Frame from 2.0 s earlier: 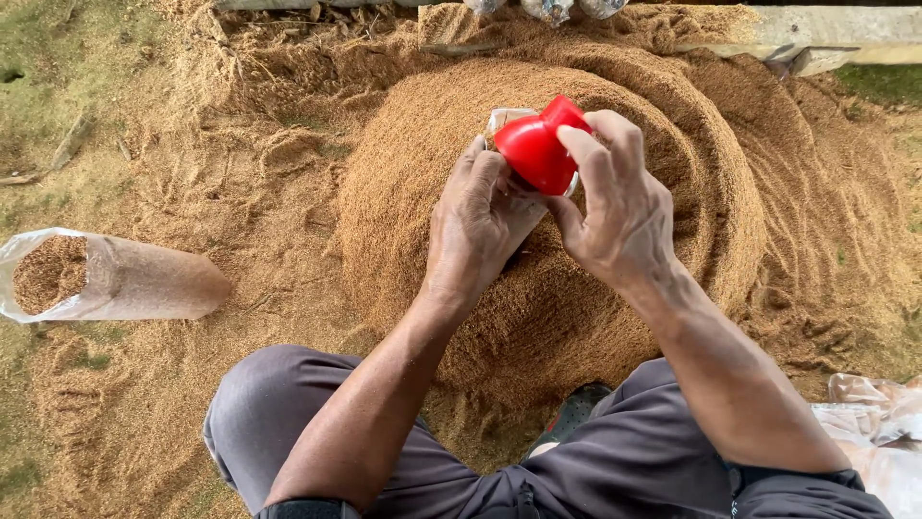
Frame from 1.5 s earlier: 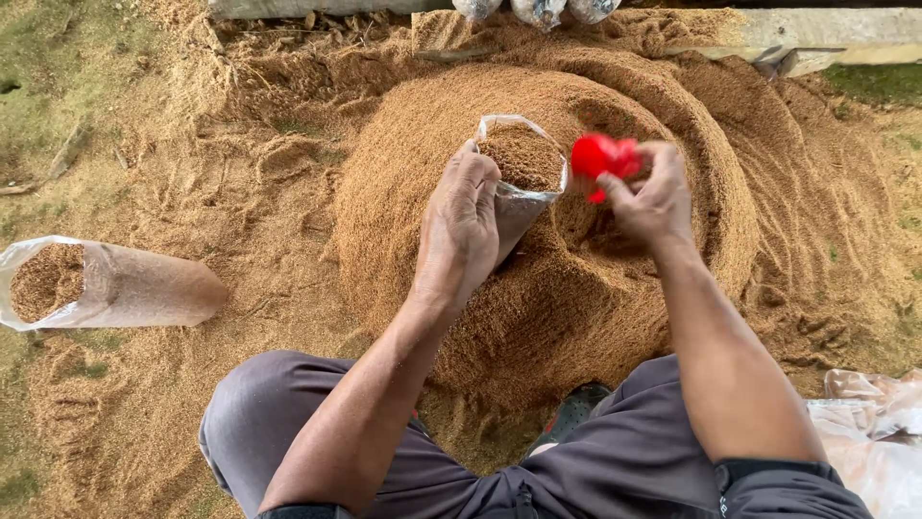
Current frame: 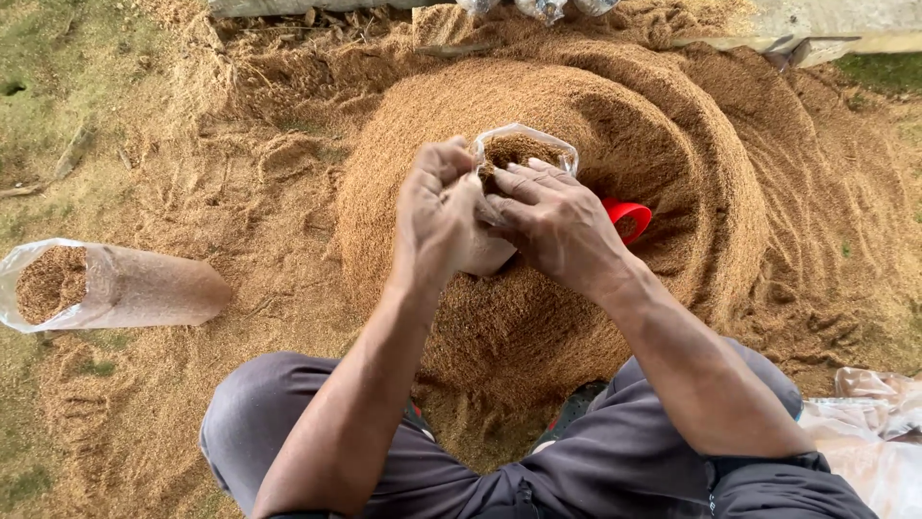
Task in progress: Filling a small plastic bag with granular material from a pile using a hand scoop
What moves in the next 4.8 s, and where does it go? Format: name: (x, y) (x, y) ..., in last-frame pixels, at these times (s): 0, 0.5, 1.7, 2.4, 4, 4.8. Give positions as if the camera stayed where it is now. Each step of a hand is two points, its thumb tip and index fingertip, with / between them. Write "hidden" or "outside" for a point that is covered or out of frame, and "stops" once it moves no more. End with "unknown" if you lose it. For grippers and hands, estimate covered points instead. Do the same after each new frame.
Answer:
red plastic scoop: (625, 221) (625, 221) hidden hidden (658, 180) (602, 214)
clear plastic bag of sawdust: (511, 176) (495, 193) (492, 207) (492, 209) (499, 208) (498, 202)
left hand: (480, 177)/(481, 173) (487, 165)/(482, 159) (468, 139)/(476, 132) (456, 143)/(467, 133) (451, 135)/(454, 123) (450, 127)/(457, 118)
right hand: (498, 219)/(484, 197) (491, 243)/(484, 245) (542, 216)/(546, 214) (527, 220)/(521, 214) (675, 190)/(682, 155) (607, 214)/(609, 205)

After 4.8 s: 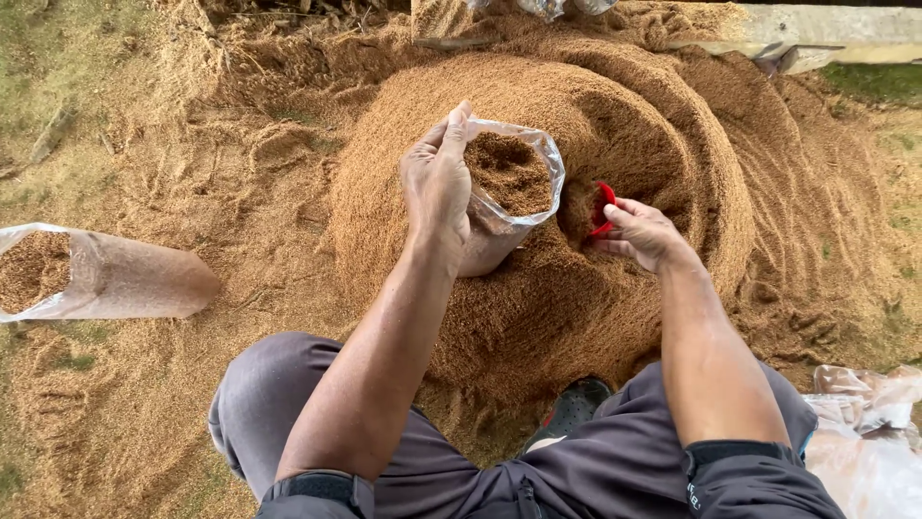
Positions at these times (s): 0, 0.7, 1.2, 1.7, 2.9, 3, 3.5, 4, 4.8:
red plastic scoop: (604, 209) (577, 126) (535, 144) (607, 179) hidden hidden hidden (448, 182) (448, 182)
clear plastic bag of sawdust: (504, 195) (504, 203) (498, 216) (507, 197) (496, 196) (494, 197) (409, 171) (101, 178) (72, 162)
left hand: (459, 116)/(464, 107) (464, 114)/(474, 113) (465, 119)/(471, 109) (472, 140)/(481, 119) (461, 156)/(454, 136) (450, 153)/(456, 140) (352, 131)/(365, 115) (71, 144)/(75, 152) (31, 139)/(46, 156)
right hand: (607, 209)/(608, 200) (592, 144)/(601, 96) (529, 181)/(567, 147) (598, 193)/(626, 174) (537, 190)/(544, 202) (534, 192)/(540, 203) (477, 150)/(480, 174) (150, 158)/(176, 181) (83, 186)/(114, 184)

